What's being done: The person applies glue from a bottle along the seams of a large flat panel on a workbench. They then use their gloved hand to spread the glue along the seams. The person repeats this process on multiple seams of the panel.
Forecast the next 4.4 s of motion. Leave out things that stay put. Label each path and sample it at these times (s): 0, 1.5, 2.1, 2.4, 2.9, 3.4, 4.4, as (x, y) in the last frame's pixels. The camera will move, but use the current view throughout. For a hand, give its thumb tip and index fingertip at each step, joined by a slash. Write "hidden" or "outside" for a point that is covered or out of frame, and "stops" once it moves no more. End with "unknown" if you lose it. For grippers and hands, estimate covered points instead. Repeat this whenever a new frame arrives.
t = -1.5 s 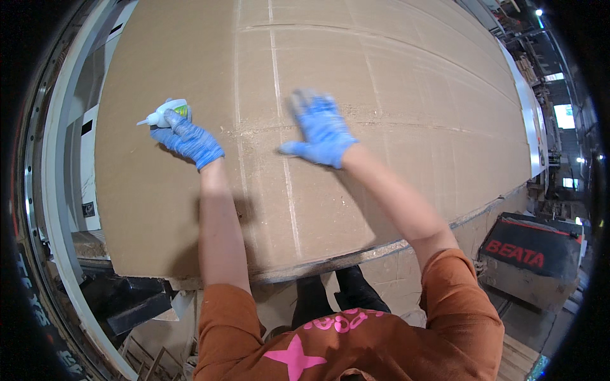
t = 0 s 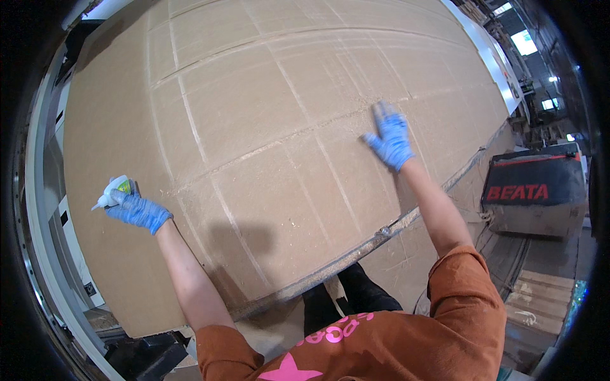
small white glue bottle with green label: (115, 191) (267, 161) (289, 168) (275, 168) (282, 158) (276, 155) (267, 147)
left hand: (107, 190)/(109, 187) (271, 156)/(263, 158) (295, 165)/(284, 165) (283, 164)/(266, 160) (290, 155)/(274, 156) (283, 149)/(270, 153) (282, 139)/(256, 142)
right hand: (363, 136)/(377, 105) (363, 128)/(379, 102) (447, 174)/(453, 169) (436, 198)/(442, 194) (428, 192)/(433, 184) (383, 244)/(381, 240) (359, 236)/(366, 233)

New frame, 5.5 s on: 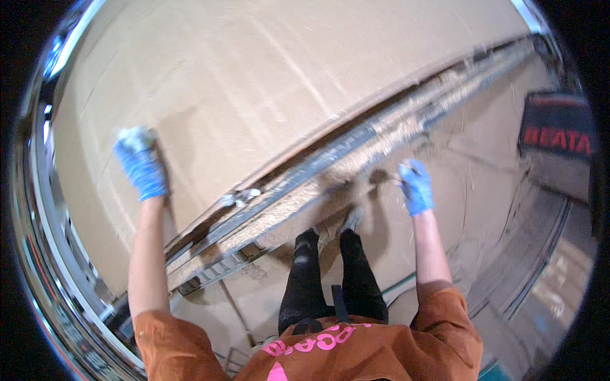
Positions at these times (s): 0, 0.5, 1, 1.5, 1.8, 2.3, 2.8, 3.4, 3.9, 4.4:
small white glue bottle with green label: (136, 137) (128, 137) (108, 140) (108, 140) (109, 140) (107, 139) (107, 141) stops
left hand: (136, 134)/(136, 132) (125, 133)/(125, 133) (98, 141)/(104, 141) (98, 141)/(106, 141) (99, 140)/(106, 141) (98, 141)/(104, 139) (98, 142)/(105, 140) (97, 142)/(104, 141) (97, 143)/(104, 143) (97, 147)/(103, 145)
right hand: (402, 167)/(403, 161) (276, 25)/(285, 27) (229, 21)/(217, 19) (224, 65)/(209, 34) (222, 68)/(222, 29) (186, 115)/(176, 68) (280, 51)/(291, 7) (209, 71)/(205, 26) (182, 110)/(171, 62) (211, 118)/(200, 68)

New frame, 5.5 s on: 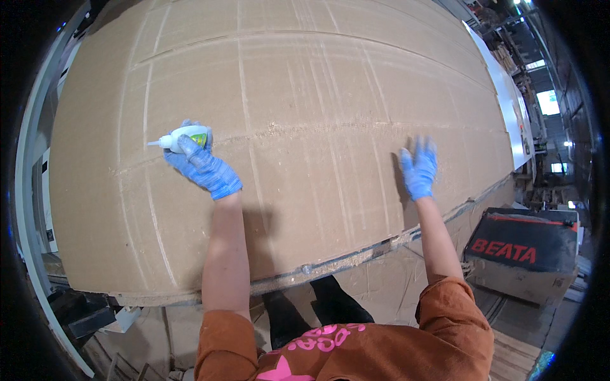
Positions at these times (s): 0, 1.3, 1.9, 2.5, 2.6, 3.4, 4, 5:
small white glue bottle with green label: (187, 139) (186, 139) (189, 138) (280, 163) (281, 166) (282, 217) (286, 346) (287, 354)
left hand: (180, 134)/(176, 132) (180, 133)/(174, 134) (188, 132)/(183, 131) (286, 162)/(280, 152) (289, 167)/(283, 158) (290, 222)/(283, 210) (289, 343)/(283, 340) (290, 352)/(285, 348)
right hand: (398, 154)/(419, 136) (341, 149)/(353, 117) (383, 193)/(401, 169) (399, 209)/(401, 202) (400, 210)/(402, 203) (398, 205)/(398, 199) (406, 176)/(406, 166) (420, 169)/(419, 154)

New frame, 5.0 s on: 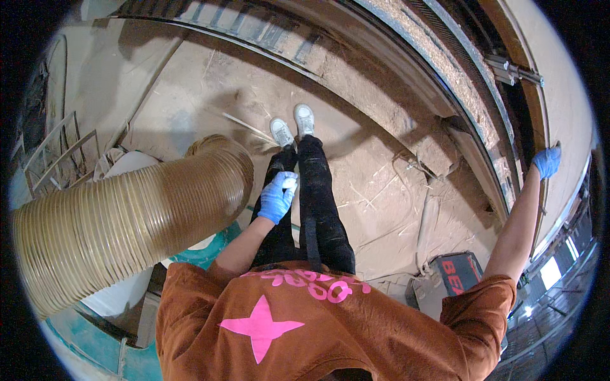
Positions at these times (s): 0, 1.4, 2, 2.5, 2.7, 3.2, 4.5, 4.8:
small white glue bottle with green label: (289, 185) (306, 174) (296, 180) (316, 188) (341, 179) (538, 36) hidden hidden
left hand: (295, 184)/(294, 176) (313, 173)/(307, 169) (303, 175)/(301, 172) (319, 186)/(315, 180) (350, 178)/(348, 169) (541, 41)/(543, 32) unknown
right hand: (557, 149)/(559, 143) (315, 119)/(318, 104) (298, 126)/(294, 119) (325, 138)/(324, 131) (422, 145)/(421, 136) (578, 142)/(576, 138) (571, 121)/(569, 114) (570, 123)/(569, 115)

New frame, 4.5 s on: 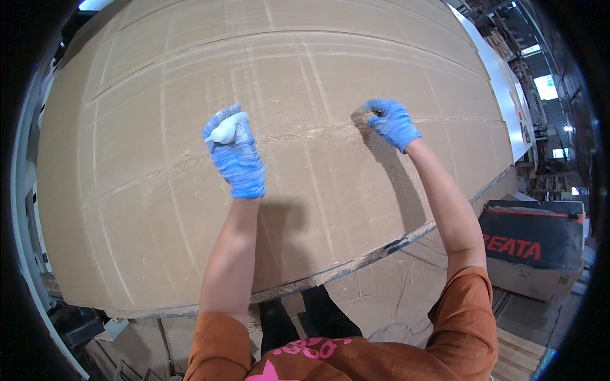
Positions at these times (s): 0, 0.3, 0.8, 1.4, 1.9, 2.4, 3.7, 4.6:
right hand: (370, 118)/(362, 111) (369, 123)/(361, 116) (377, 123)/(362, 114) (379, 121)/(380, 116) (384, 129)/(383, 119) (318, 167)/(322, 135) (330, 172)/(347, 134) (336, 170)/(346, 136)

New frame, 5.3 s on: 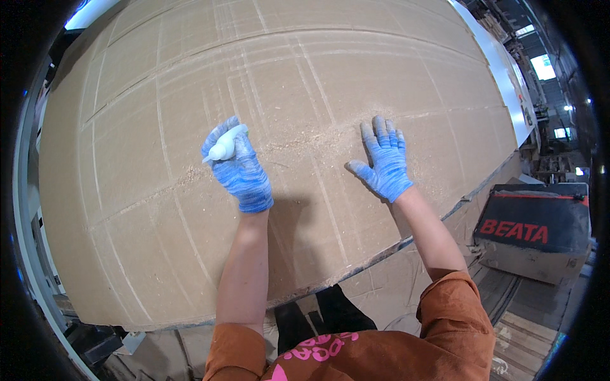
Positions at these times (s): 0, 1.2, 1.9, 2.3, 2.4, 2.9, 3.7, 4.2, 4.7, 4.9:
right hand: (353, 161)/(373, 122) (328, 206)/(338, 157) (317, 227)/(313, 181) (332, 181)/(344, 135) (336, 179)/(350, 134) (344, 161)/(359, 122) (386, 146)/(403, 118) (379, 135)/(395, 108) unknown

